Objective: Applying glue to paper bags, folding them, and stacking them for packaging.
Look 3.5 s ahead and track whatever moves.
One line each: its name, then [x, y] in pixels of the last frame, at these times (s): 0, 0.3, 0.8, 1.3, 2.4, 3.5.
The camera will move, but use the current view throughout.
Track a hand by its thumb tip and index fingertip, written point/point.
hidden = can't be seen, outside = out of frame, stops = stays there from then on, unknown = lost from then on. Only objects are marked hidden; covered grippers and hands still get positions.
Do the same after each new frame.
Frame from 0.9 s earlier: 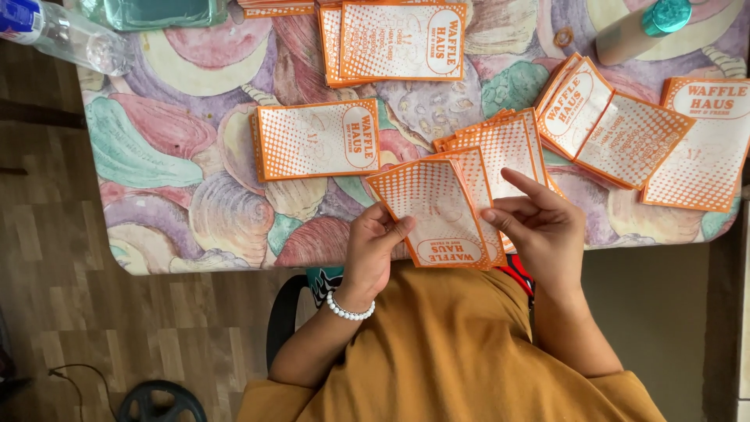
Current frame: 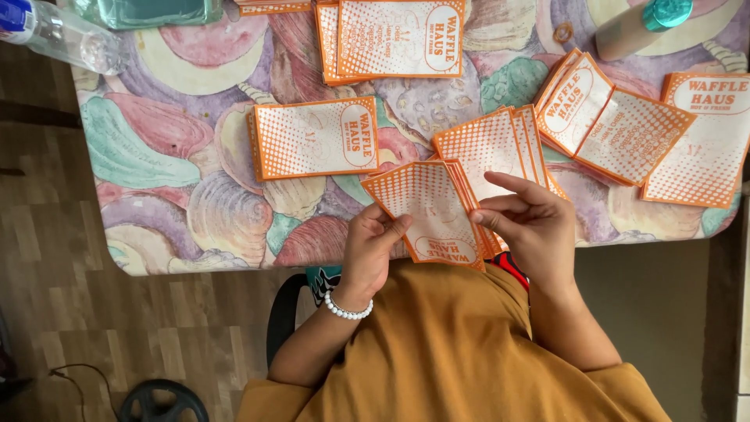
bunch of orange and white paper bags: [430, 212] [438, 220] [435, 216] [428, 210] [426, 216] [460, 187]
left hand: [414, 212]/[409, 205] [415, 215]/[409, 209] [412, 215]/[407, 205] [408, 211]/[403, 199] [405, 212]/[402, 205] [446, 207]/[432, 180]
right hand: [469, 218]/[489, 174] [483, 216]/[503, 174] [488, 208]/[510, 163] [475, 205]/[495, 160] [500, 196]/[518, 156] [499, 185]/[539, 147]

